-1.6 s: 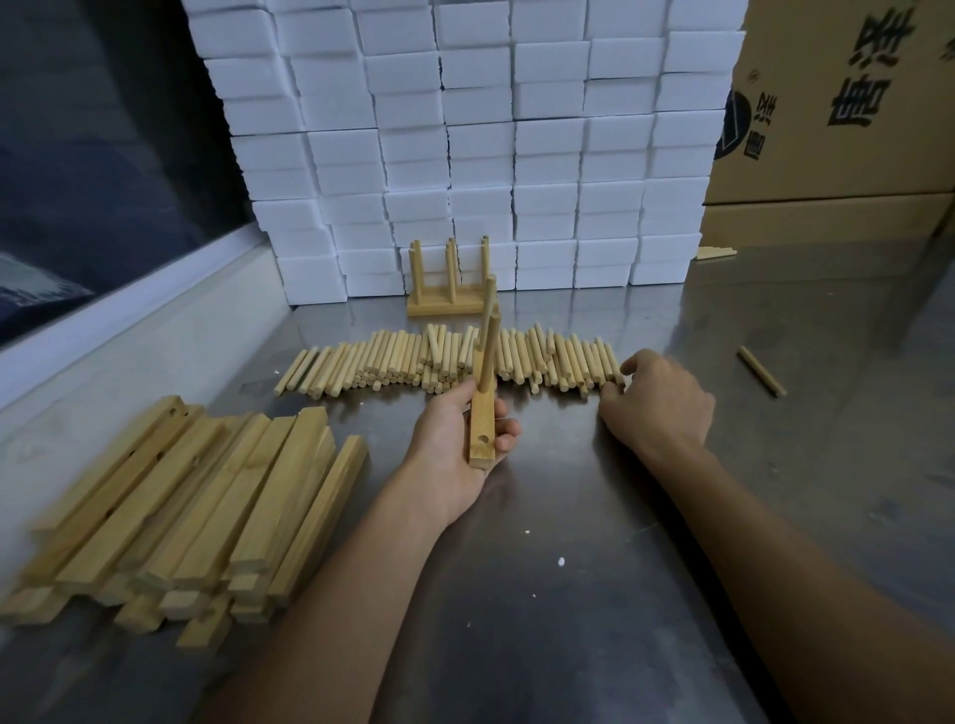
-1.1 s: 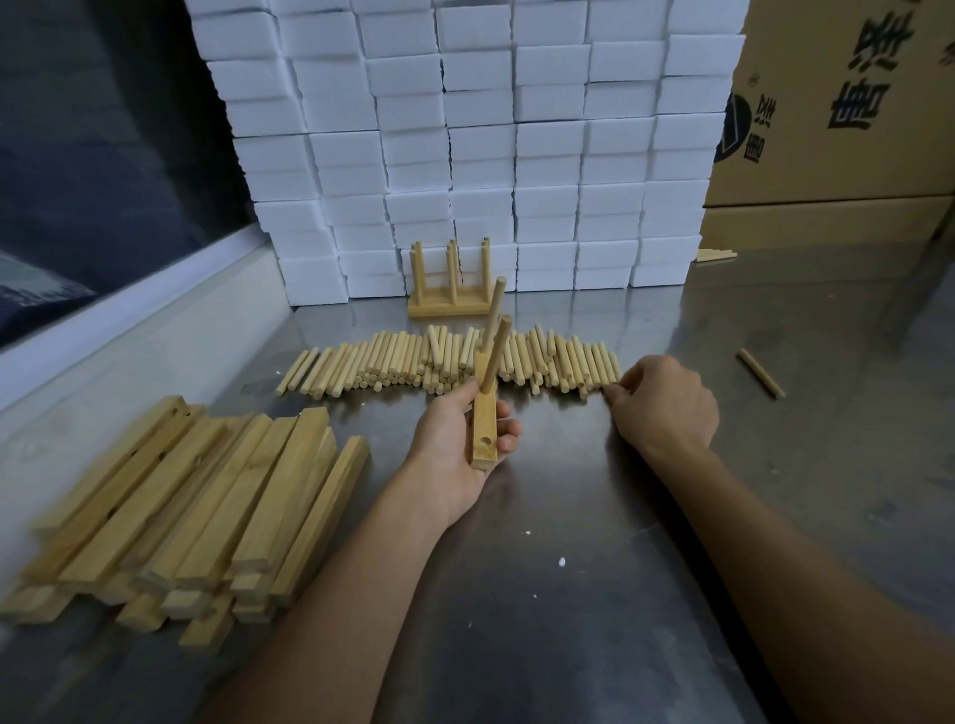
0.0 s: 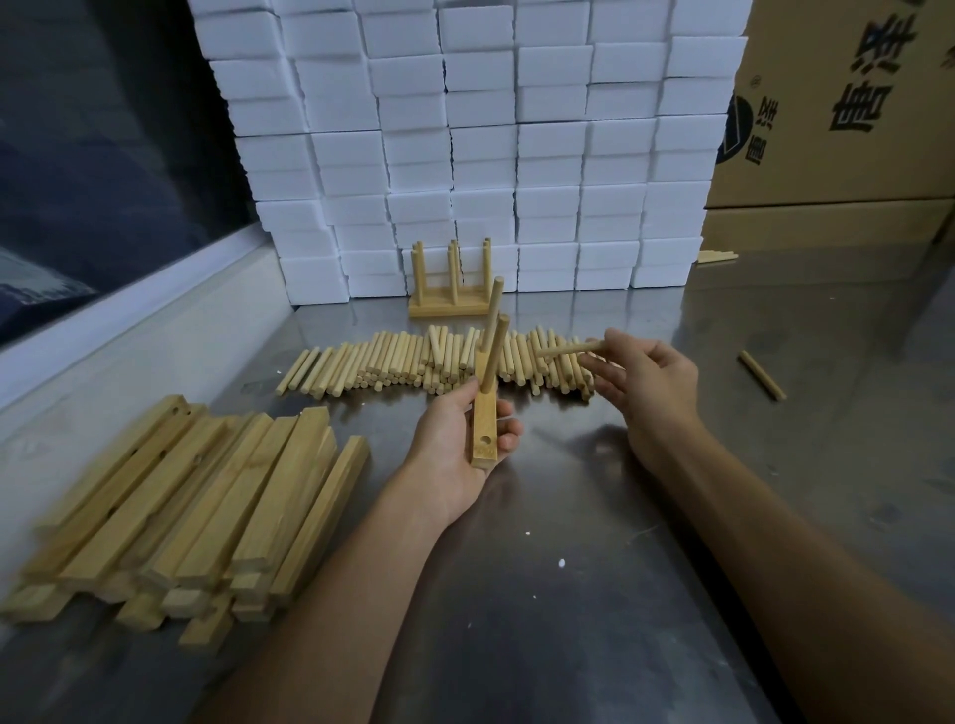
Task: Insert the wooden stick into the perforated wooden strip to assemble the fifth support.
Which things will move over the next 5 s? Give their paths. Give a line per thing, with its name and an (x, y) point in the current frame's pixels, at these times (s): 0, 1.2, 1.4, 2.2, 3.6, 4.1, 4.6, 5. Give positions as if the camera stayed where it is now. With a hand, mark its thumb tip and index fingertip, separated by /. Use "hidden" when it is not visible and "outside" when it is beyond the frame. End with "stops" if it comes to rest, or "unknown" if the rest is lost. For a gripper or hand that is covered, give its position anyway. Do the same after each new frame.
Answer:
perforated wooden strip with two pegs: (485, 418) (474, 418) (475, 420) (474, 424) (472, 390) (459, 386) (479, 339) (455, 309)
round wooden stick: (571, 348) (503, 388) (489, 386) (482, 392) (541, 342) (534, 354) (545, 300) (500, 264)
left hand: (480, 382)/(506, 392) (463, 379)/(510, 382) (462, 382)/(507, 381) (458, 390)/(501, 385) (468, 379)/(492, 375) (466, 380)/(468, 370) (454, 401)/(454, 401) (459, 396)/(454, 389)
right hand: (606, 330)/(613, 344) (493, 380)/(487, 397) (477, 388)/(480, 399) (460, 395)/(477, 413) (525, 356)/(518, 389) (506, 398)/(518, 402) (525, 340)/(530, 348) (491, 298)/(500, 301)

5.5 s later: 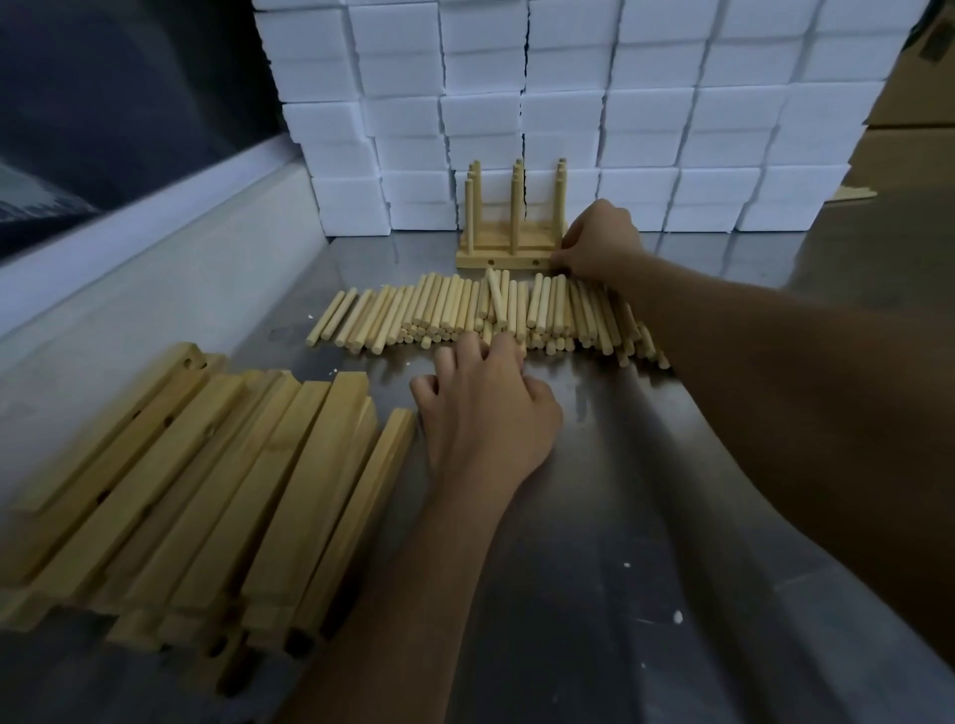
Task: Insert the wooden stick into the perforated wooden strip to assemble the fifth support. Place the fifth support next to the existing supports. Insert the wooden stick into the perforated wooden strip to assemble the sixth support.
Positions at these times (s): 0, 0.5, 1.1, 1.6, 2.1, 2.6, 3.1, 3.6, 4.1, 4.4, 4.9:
perforated wooden strip: (360, 521) (360, 521) (360, 521) (439, 460) (475, 416) (565, 391) (546, 390) (555, 391) (556, 390) (556, 393) (560, 401)
round wooden stick: hidden hidden hidden hidden hidden hidden hidden hidden (729, 360) (746, 347) (743, 303)
left hand: (529, 364)/(521, 352) (529, 363)/(521, 352) (537, 379)/(527, 370) (591, 406)/(562, 374) (504, 401)/(493, 366) (560, 321)/(575, 358) (522, 328)/(544, 341) (529, 328)/(551, 341) (537, 324)/(555, 352) (536, 325)/(554, 355) (559, 341)/(559, 363)
right hand: (553, 259)/(569, 256) (563, 242)/(570, 237) (610, 281)/(603, 301) (685, 341)/(676, 366) (683, 343)/(673, 364) (667, 356)/(657, 379) (629, 372)/(640, 390) (703, 331)/(710, 385) (748, 379)/(746, 350) (744, 382)/(759, 387) (739, 332)/(731, 300)

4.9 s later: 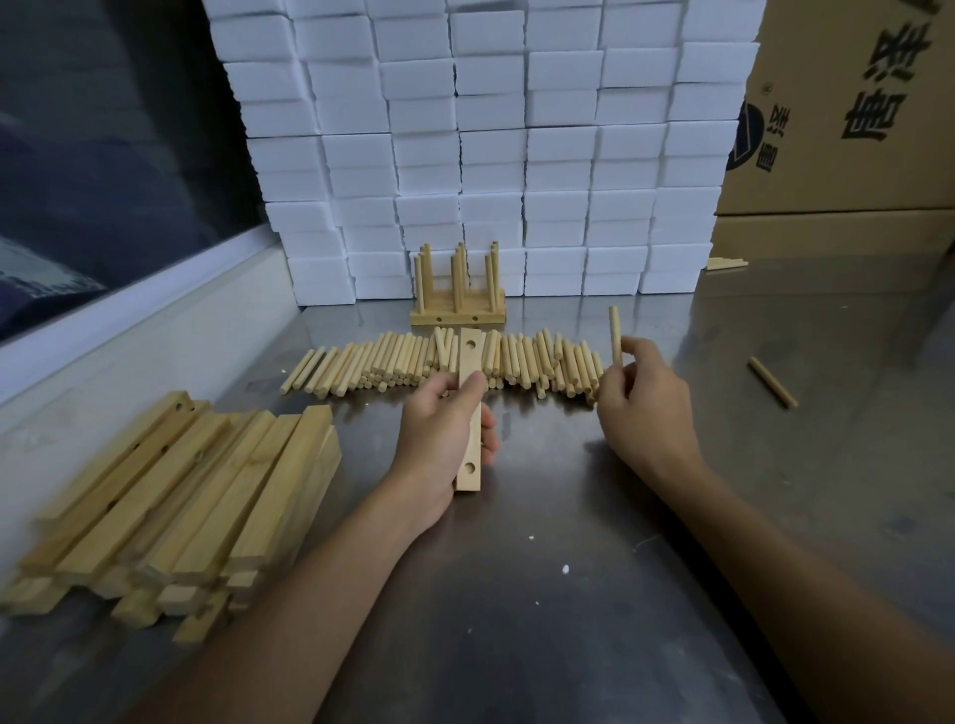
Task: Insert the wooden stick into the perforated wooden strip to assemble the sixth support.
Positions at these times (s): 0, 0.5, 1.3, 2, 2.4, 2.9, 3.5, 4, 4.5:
perforated wooden strip: (470, 411) (490, 416) (493, 413) (487, 412) (462, 403) (448, 401) (446, 387) stops
round wooden stick: (616, 343) (530, 370) (546, 372) (542, 380) (488, 317) (461, 310) (470, 302) stops
round wooden stick: hidden hidden hidden hidden hidden hidden (631, 377) (622, 356) hidden
left hand: (480, 375)/(483, 393) (515, 394)/(518, 365) (514, 410)/(511, 355) (500, 416)/(506, 356) (469, 384)/(477, 378) (455, 399)/(467, 393) (449, 385)/(462, 393) (451, 389)/(461, 394) (448, 381)/(466, 388)
right hand: (614, 364)/(610, 342) (534, 372)/(538, 388) (553, 370)/(570, 391) (542, 376)/(542, 395) (605, 357)/(599, 368) (608, 396)/(614, 395) (631, 408)/(641, 395) (621, 363)/(619, 338) (608, 356)/(605, 352)

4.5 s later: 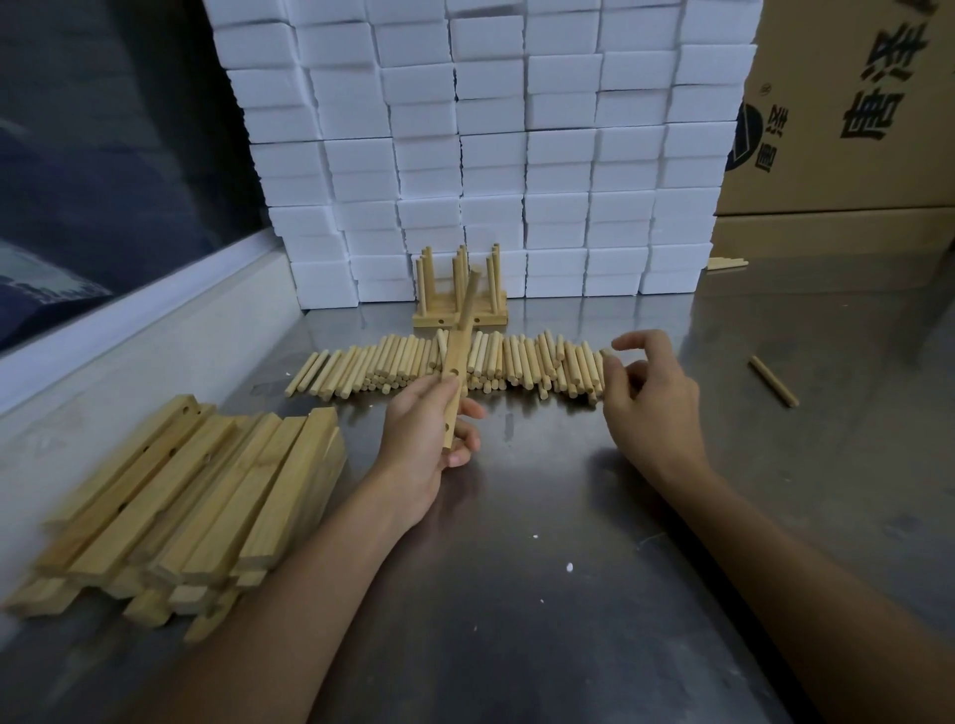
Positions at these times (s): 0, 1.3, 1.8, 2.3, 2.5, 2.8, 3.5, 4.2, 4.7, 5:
perforated wooden strip: (452, 388) (499, 398) (510, 404) (504, 407) (506, 408) (508, 405) (464, 403) (454, 386) stops
round wooden stick: (469, 303) (530, 310) (560, 329) (556, 330) (559, 330) (560, 329) (434, 322) (414, 316) stops
round wooden stick: hidden (556, 362) (555, 360) (543, 364) (546, 364) (553, 369) (449, 345) stops
round wooden stick: hidden hidden hidden hidden hidden hidden hidden hidden (608, 361) (644, 352)
left hand: (451, 383)/(469, 389) (503, 407)/(525, 395) (512, 411)/(531, 397) (510, 412)/(531, 409) (509, 411)/(530, 405) (514, 415)/(531, 404) (461, 392)/(488, 391) stops
right hand: (610, 356)/(606, 353) (534, 367)/(531, 367) (530, 370)/(530, 372) (516, 373)/(525, 385) (517, 372)/(528, 387) (526, 380)/(524, 386) (577, 385)/(596, 365) (605, 373)/(607, 382) (622, 363)/(627, 383) (648, 349)/(651, 343)

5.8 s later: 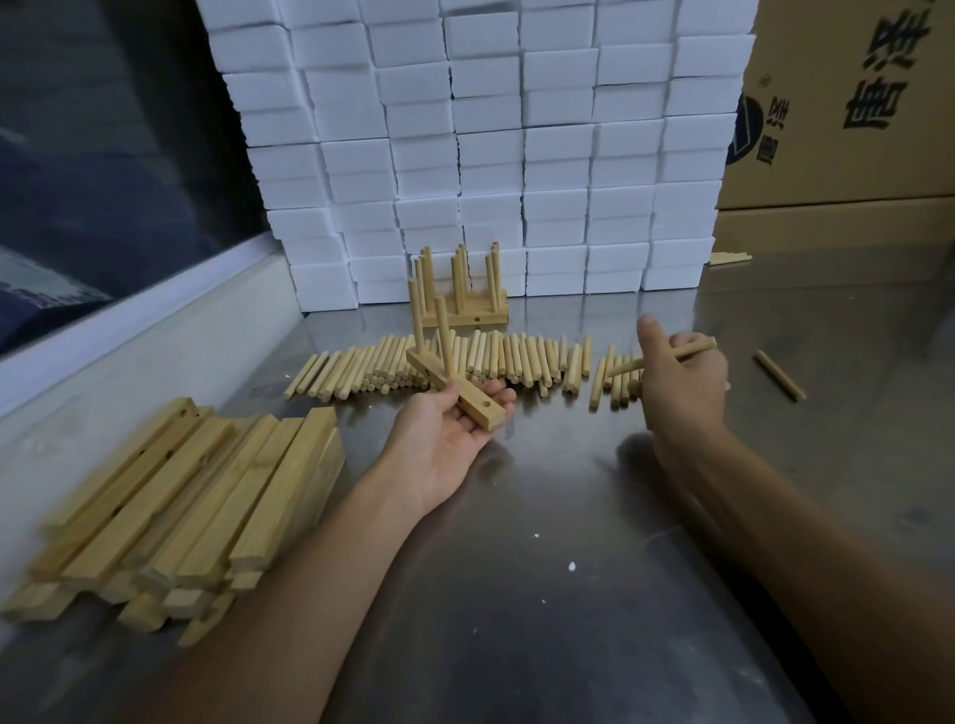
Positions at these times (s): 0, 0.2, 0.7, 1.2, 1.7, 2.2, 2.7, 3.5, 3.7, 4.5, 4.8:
perforated wooden strip: (458, 388) (458, 387) (466, 388) (473, 387) (478, 387) (475, 387) (478, 387) (479, 388) (480, 388) (460, 381) (487, 374)
round wooden stick: (416, 315) (416, 315) (424, 312) (436, 311) (455, 307) (444, 313) (452, 309) (456, 309) (457, 309) (434, 306) (462, 304)
round wooden stick: (446, 336) (446, 336) (455, 334) (465, 338) (482, 339) (468, 340) (475, 339) (477, 342) (479, 342) (476, 329) (508, 323)
round wooden stick: (662, 357) (616, 357) (552, 369) (528, 385) (515, 378) (501, 371) (508, 371) (515, 369) (512, 372) (527, 351) (564, 341)
left hand: (461, 386)/(487, 382) (461, 385)/(487, 383) (466, 381)/(488, 372) (476, 383)/(498, 375) (480, 389)/(501, 382) (478, 389)/(501, 383) (484, 386)/(510, 382) (488, 390)/(511, 385) (490, 387)/(513, 385) (479, 376)/(493, 376) (449, 380)/(440, 370)
right hand: (650, 314)/(657, 353) (615, 310)/(592, 346) (515, 380)/(504, 380) (498, 403)/(499, 400) (494, 404)/(517, 417) (491, 397)/(515, 412) (492, 385)/(512, 404) (493, 382)/(517, 402) (493, 383)/(517, 404) (494, 392)/(500, 391) (538, 385)/(540, 394)

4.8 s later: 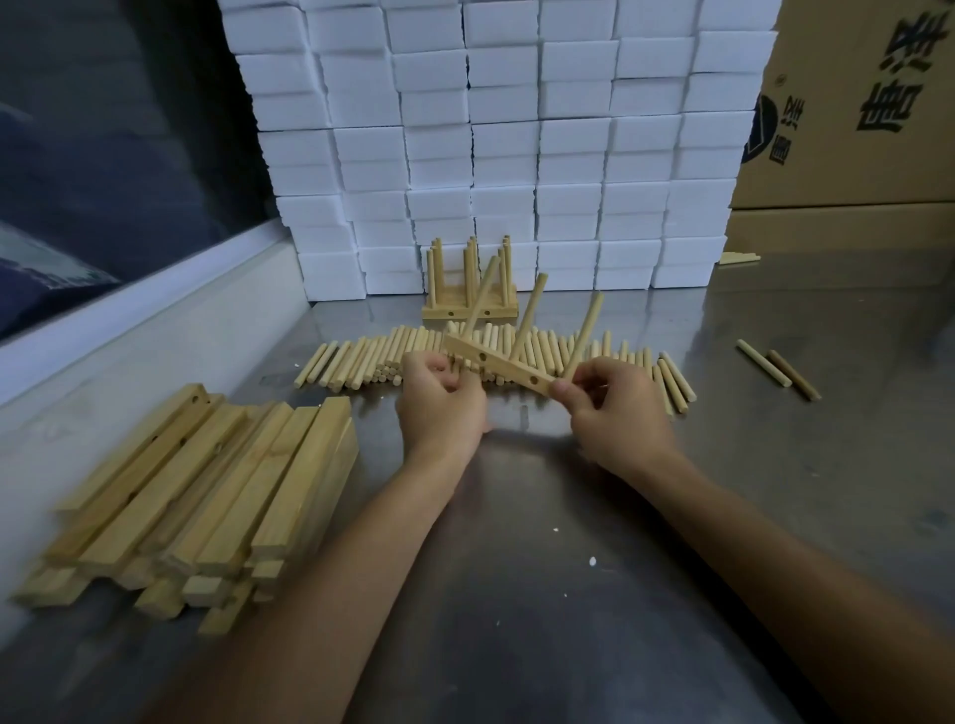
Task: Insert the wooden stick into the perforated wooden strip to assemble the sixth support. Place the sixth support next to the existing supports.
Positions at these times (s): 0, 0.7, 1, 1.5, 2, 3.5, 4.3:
perforated wooden strip: (504, 367) (476, 310) (477, 320) stops
round wooden stick: (482, 296) (448, 269) (440, 281) stops
round wooden stick: (528, 316) (486, 267) (478, 282) (469, 282) stops
round wooden stick: (583, 336) (528, 263) (517, 278) (506, 279) stops
perforated wooden strip: (304, 473) (304, 473) (304, 473) (304, 473) (304, 473) (365, 439) (521, 400)
left hand: (464, 373)/(456, 362) (483, 383)/(469, 388) (481, 383)/(470, 386) (480, 384)/(470, 388) (480, 386)/(469, 388) (424, 375)/(393, 366) (486, 334)/(486, 331)
right hand: (554, 380)/(556, 389) (526, 295)/(529, 302) (515, 308)/(522, 314) (493, 319)/(517, 315) (508, 282)/(511, 297) (606, 340)/(602, 367) (504, 395)/(510, 380)

